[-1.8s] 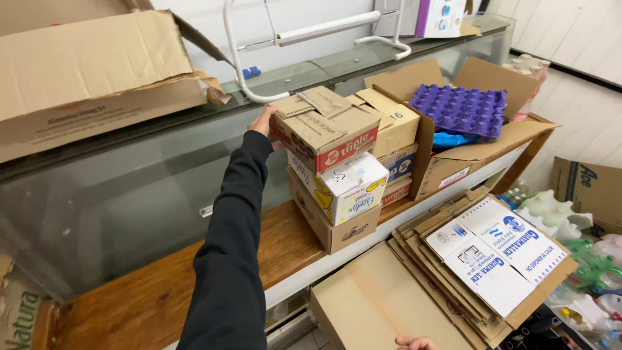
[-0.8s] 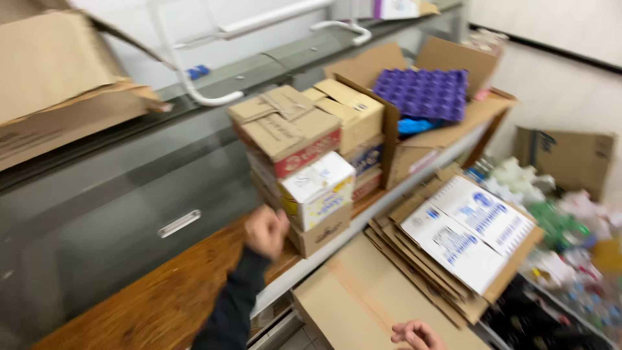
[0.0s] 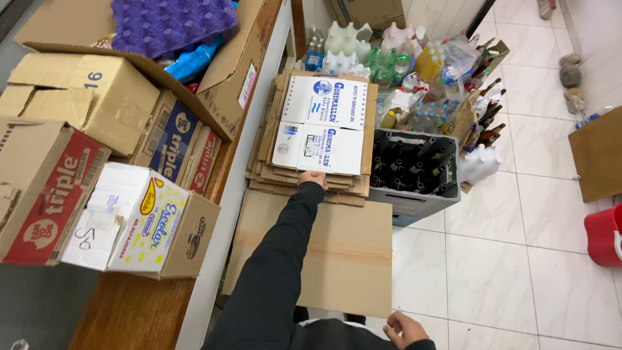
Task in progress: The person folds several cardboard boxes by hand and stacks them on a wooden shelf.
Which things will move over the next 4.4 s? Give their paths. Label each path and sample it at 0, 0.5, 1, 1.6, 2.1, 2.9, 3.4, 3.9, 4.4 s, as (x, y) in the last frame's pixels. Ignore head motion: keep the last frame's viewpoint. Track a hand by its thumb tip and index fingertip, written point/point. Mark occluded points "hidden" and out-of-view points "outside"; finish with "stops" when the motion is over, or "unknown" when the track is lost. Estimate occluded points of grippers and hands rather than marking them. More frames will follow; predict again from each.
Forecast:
white Guaymallen cardboard box with blue print: (322, 124) (321, 125) (322, 161) (334, 238) (334, 244) (346, 255) (346, 264) (352, 257) (352, 257)
left hand: (325, 174)/(326, 175) (319, 165)/(313, 176) (321, 199)/(311, 197) (278, 257)/(278, 248) (299, 279)/(291, 245) (320, 253)/(310, 221) (316, 257)/(312, 223) (334, 263)/(324, 227) (361, 284)/(350, 243)

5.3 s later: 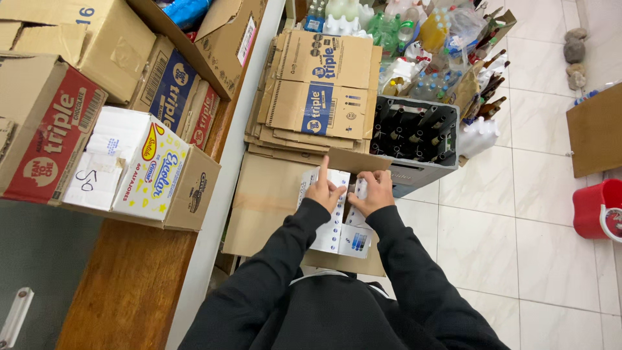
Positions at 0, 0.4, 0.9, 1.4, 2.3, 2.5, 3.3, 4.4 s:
white Guaymallen cardboard box with blue print: (339, 211) (340, 216) (335, 218) (332, 218) (335, 221) (338, 218) (316, 208) (320, 201)
left hand: (346, 189)/(332, 166) (334, 155)/(329, 162) (322, 184)/(321, 177) (313, 195)/(315, 182) (329, 228)/(311, 195) (325, 222)/(310, 195) (270, 215)/(273, 196) (294, 200)/(304, 178)
right hand: (350, 194)/(361, 178) (348, 196)/(358, 179) (356, 200)/(361, 185) (357, 201)/(361, 184) (340, 199)/(369, 198) (340, 195)/(366, 197) (338, 233)/(352, 198) (343, 234)/(346, 220)

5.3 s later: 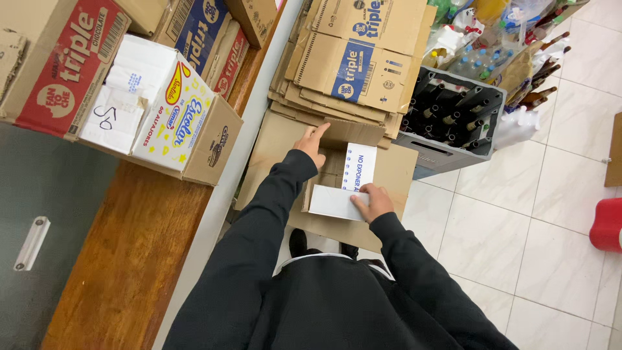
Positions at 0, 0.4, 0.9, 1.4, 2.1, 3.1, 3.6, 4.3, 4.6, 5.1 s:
white Guaymallen cardboard box with blue print: (343, 178) (345, 178) (345, 180) (348, 182) (347, 181) (347, 186) (340, 189) (326, 202) (316, 227) (227, 257)
left hand: (317, 154)/(328, 126) (338, 160)/(329, 124) (338, 160)/(329, 133) (337, 150)/(327, 144) (334, 161)/(337, 155) (339, 171)/(333, 151) (324, 228)/(306, 191) (297, 211)/(283, 189) (276, 240)/(262, 209) (172, 315)/(159, 278)
right hand: (347, 199)/(357, 195) (343, 179)/(362, 173) (347, 166)/(366, 151) (362, 166)/(370, 150) (375, 167)/(382, 151) (352, 158)/(363, 147) (355, 162)/(371, 163) (354, 199)/(352, 187) (360, 219)/(335, 202) (279, 239)/(256, 224)

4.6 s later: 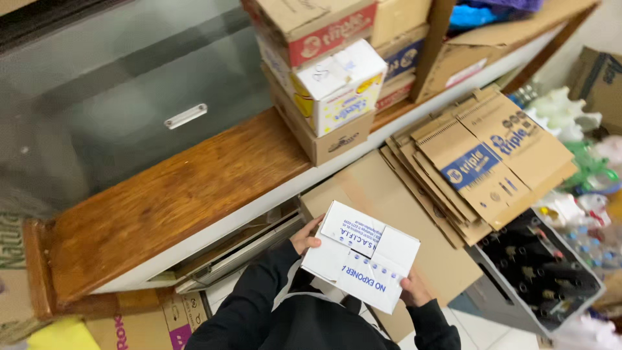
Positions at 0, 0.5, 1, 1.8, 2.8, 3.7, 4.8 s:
white Guaymallen cardboard box with blue print: (361, 256) (290, 218) (241, 162) (250, 121) (240, 122) stops
flattened brown Triple box with blue label: (491, 154) (491, 154) (491, 154) (491, 154) (491, 154) (490, 162) (413, 262)
left hand: (321, 241)/(324, 212) (222, 227)/(229, 198) (233, 175)/(193, 158) (229, 126)/(213, 120) (416, 241)/(414, 247) (448, 184)/(435, 186) (341, 232)/(341, 231)
right hand: (403, 278)/(386, 252) (333, 237)/(320, 216) (263, 187)/(297, 181) (312, 237)/(315, 236) (422, 316)/(413, 315) (392, 306)/(390, 301) (465, 294)/(517, 288)

